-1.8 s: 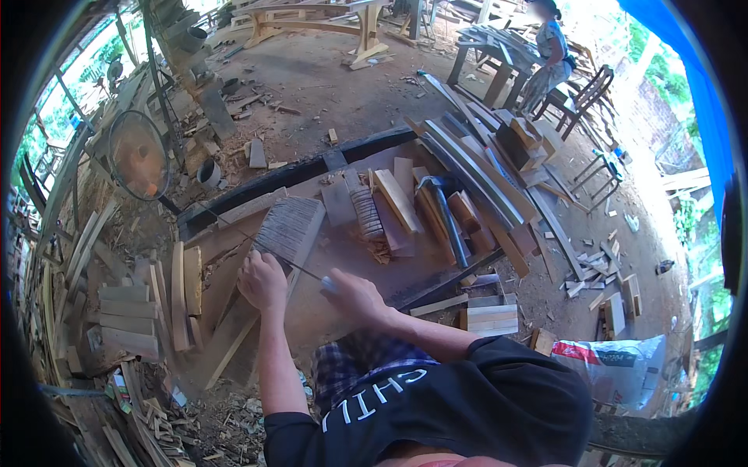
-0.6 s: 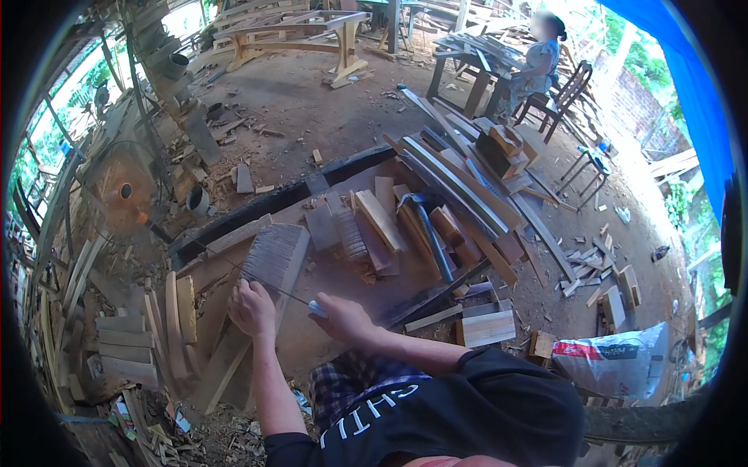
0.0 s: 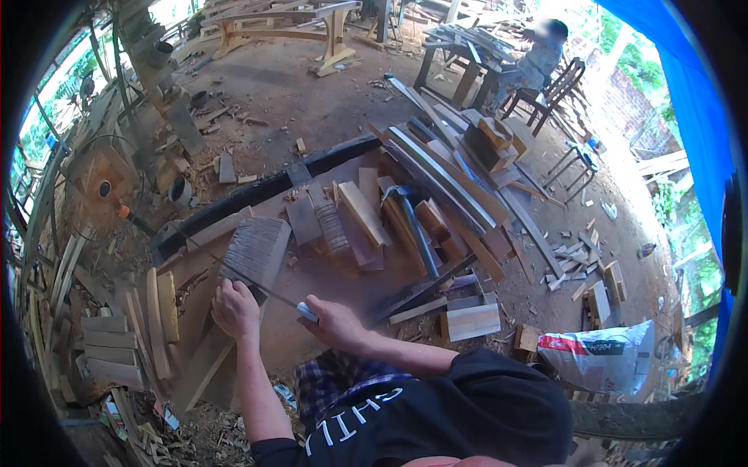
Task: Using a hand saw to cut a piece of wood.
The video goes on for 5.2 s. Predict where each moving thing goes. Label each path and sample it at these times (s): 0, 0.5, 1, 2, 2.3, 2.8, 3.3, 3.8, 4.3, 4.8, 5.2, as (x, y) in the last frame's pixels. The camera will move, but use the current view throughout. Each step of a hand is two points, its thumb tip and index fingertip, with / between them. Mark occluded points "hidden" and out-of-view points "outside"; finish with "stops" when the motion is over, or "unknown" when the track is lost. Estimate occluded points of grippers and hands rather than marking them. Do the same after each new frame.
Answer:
hand saw with white and black handle: (267, 292) (277, 295) (275, 295) (295, 283) (283, 299) (271, 285) (287, 285) (270, 292) (263, 286) (363, 243) (365, 206)
small dark wood block: (256, 294) (242, 297) (250, 301) (241, 288) (237, 298) (240, 291) (244, 295) (241, 300) (245, 301) (249, 295) (252, 297)
right hand: (301, 321)/(310, 309) (316, 334)/(326, 324) (309, 332)/(319, 322) (346, 328)/(358, 321) (342, 339)/(344, 328) (319, 324)/(326, 315) (353, 330)/(362, 320) (304, 327)/(310, 317) (302, 324)/(309, 312) (373, 284)/(386, 278) (375, 252)/(392, 241)

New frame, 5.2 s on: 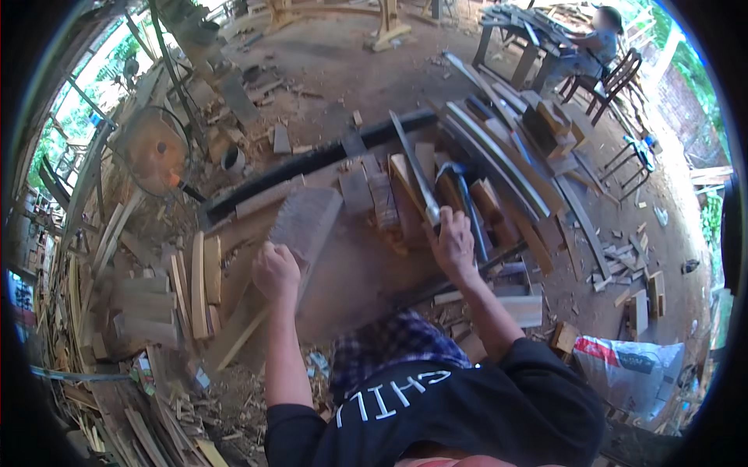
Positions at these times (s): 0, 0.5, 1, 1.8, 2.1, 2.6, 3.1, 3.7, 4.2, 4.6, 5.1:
hand saw with white and black handle: (418, 177) (418, 182) (421, 184) (421, 184) (421, 184) (421, 184) (421, 184) (428, 187) (416, 217) (425, 228) (374, 251)
small dark wood block: (297, 262) (298, 261) (299, 263) (296, 261) (296, 261) (298, 258) (295, 266) (293, 270) (292, 274) (286, 274) (284, 260)
left hand: (276, 247)/(275, 254) (277, 246)/(275, 253) (275, 246)/(274, 254) (276, 243)/(272, 252) (276, 245)/(273, 254) (278, 242)/(276, 251) (275, 245)/(272, 255) (281, 237)/(281, 246) (305, 285)/(286, 263) (301, 282)/(276, 253) (287, 271)/(271, 246)
right hand: (425, 226)/(444, 216) (434, 235)/(446, 220) (461, 223)/(474, 210) (462, 224)/(472, 212) (461, 225)/(472, 213) (463, 224)/(473, 213) (443, 231)/(457, 218) (437, 239)/(449, 223) (440, 284)/(448, 261) (447, 303)/(456, 274) (402, 316)/(407, 292)

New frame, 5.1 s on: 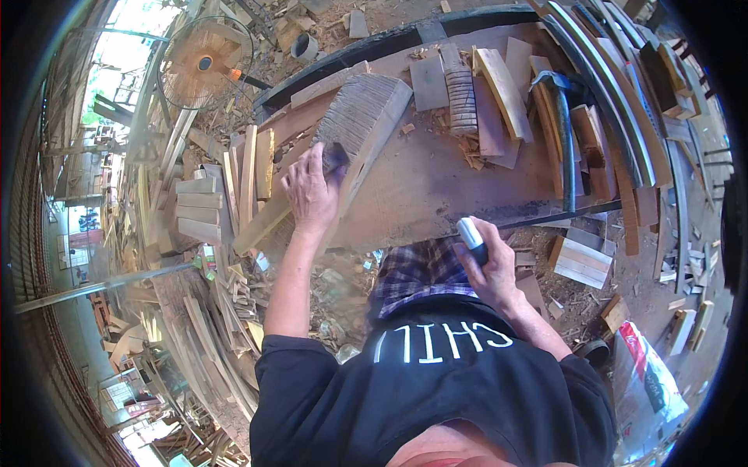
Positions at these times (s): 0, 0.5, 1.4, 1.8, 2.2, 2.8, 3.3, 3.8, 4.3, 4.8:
hand saw with white and black handle: (435, 166) (393, 177) (351, 173) (351, 174) (352, 180) (339, 169) (364, 168) (363, 187) (364, 186) (347, 164)
left hand: (338, 169)/(320, 142) (342, 169)/(322, 150) (334, 150)/(321, 148) (334, 151)/(324, 151) (338, 147)/(328, 148) (332, 140)/(333, 145) (321, 139)/(322, 150) stops
right hand: (458, 248)/(470, 220) (433, 252)/(444, 223) (397, 255)/(404, 222) (401, 253)/(406, 225) (407, 256)/(413, 228) (397, 245)/(405, 220) (418, 226)/(432, 217) (429, 262)/(436, 243) (424, 261)/(430, 243) (413, 230)/(419, 216)

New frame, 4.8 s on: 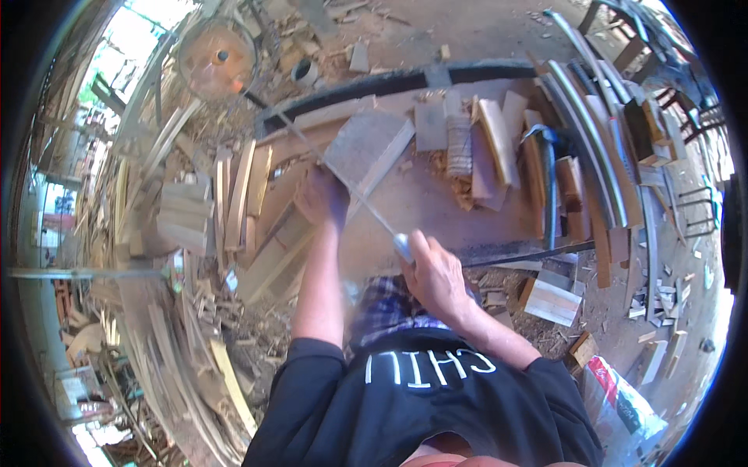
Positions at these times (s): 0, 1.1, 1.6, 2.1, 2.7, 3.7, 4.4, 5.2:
hand saw with white and black handle: (356, 194) (382, 169) (381, 169) (381, 190) (363, 209) (359, 208) (401, 197) (369, 208)
small dark wood block: hidden hidden hidden hidden (325, 183) (321, 186) (335, 195) (329, 194)
left hand: (323, 170)/(316, 173) (346, 149)/(335, 149) (348, 152)/(339, 150) (323, 161)/(323, 168) (322, 168)/(315, 175) (322, 170)/(311, 176) (349, 202)/(325, 189) (338, 204)/(318, 190)
right hand: (404, 262)/(413, 249) (437, 241)/(448, 236) (436, 238)/(447, 234) (429, 254)/(443, 252) (417, 277)/(423, 261) (414, 277)/(419, 262) (437, 264)/(452, 259) (411, 272)/(427, 267)

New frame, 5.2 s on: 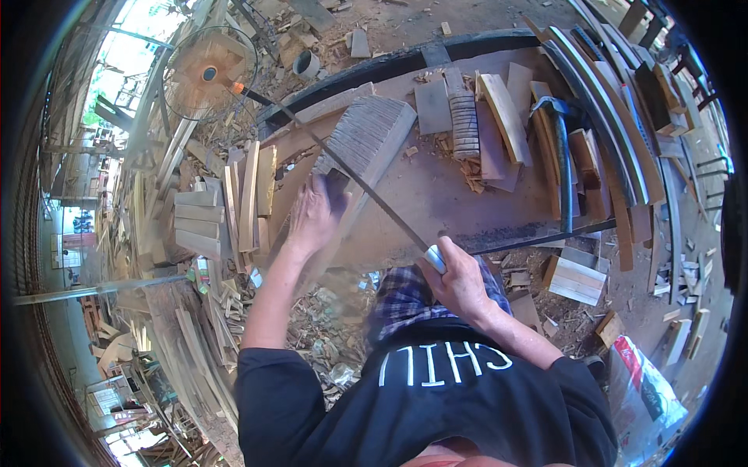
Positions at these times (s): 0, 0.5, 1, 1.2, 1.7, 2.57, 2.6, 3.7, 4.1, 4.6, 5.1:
hand saw with white and black handle: (375, 196) (382, 205) (379, 195) (398, 202) (375, 195) (366, 188) (364, 184) (379, 184) (362, 174) (359, 167) (347, 142)
small dark wood block: (335, 184) (335, 186) (322, 177) (331, 186) (340, 186) (335, 180) stops
left hand: (345, 194)/(324, 181) (343, 192)/(321, 181) (329, 190)/(312, 174) (338, 194)/(318, 179) (349, 197)/(325, 180) (344, 190)/(324, 174) stops
right hand: (423, 261)/(440, 255) (423, 252)/(438, 242) (426, 246)/(436, 235) (439, 251)/(452, 242) (408, 242)/(421, 234) (402, 240)/(418, 231) (399, 235)/(414, 225) (414, 238)/(431, 232) (400, 224)/(417, 217) (395, 217)/(410, 208) (384, 208)/(405, 203)

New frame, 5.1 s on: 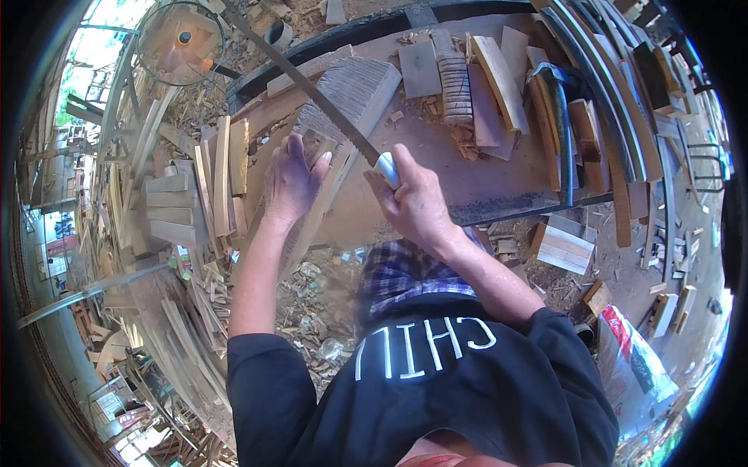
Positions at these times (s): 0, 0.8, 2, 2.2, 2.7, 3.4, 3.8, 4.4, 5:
hand saw with white and black handle: (327, 107) (335, 136) (335, 132) (341, 122) (357, 141) (371, 136) (375, 141) (344, 162) (347, 168)
left hand: (323, 155)/(302, 147) (325, 155)/(300, 145) (326, 158)/(302, 146) (327, 154)/(301, 144) (316, 141)/(299, 126) (333, 142)/(330, 130) (309, 129)/(302, 122) (319, 130)/(305, 129) (313, 133)/(299, 126)
right hand: (371, 179)/(394, 172) (369, 182)/(385, 172) (365, 178)/(385, 173) (377, 177)/(398, 172) (397, 203)/(416, 200) (415, 206)/(432, 203) (414, 213)/(431, 210) (399, 243)/(406, 227) (404, 249)/(408, 234)

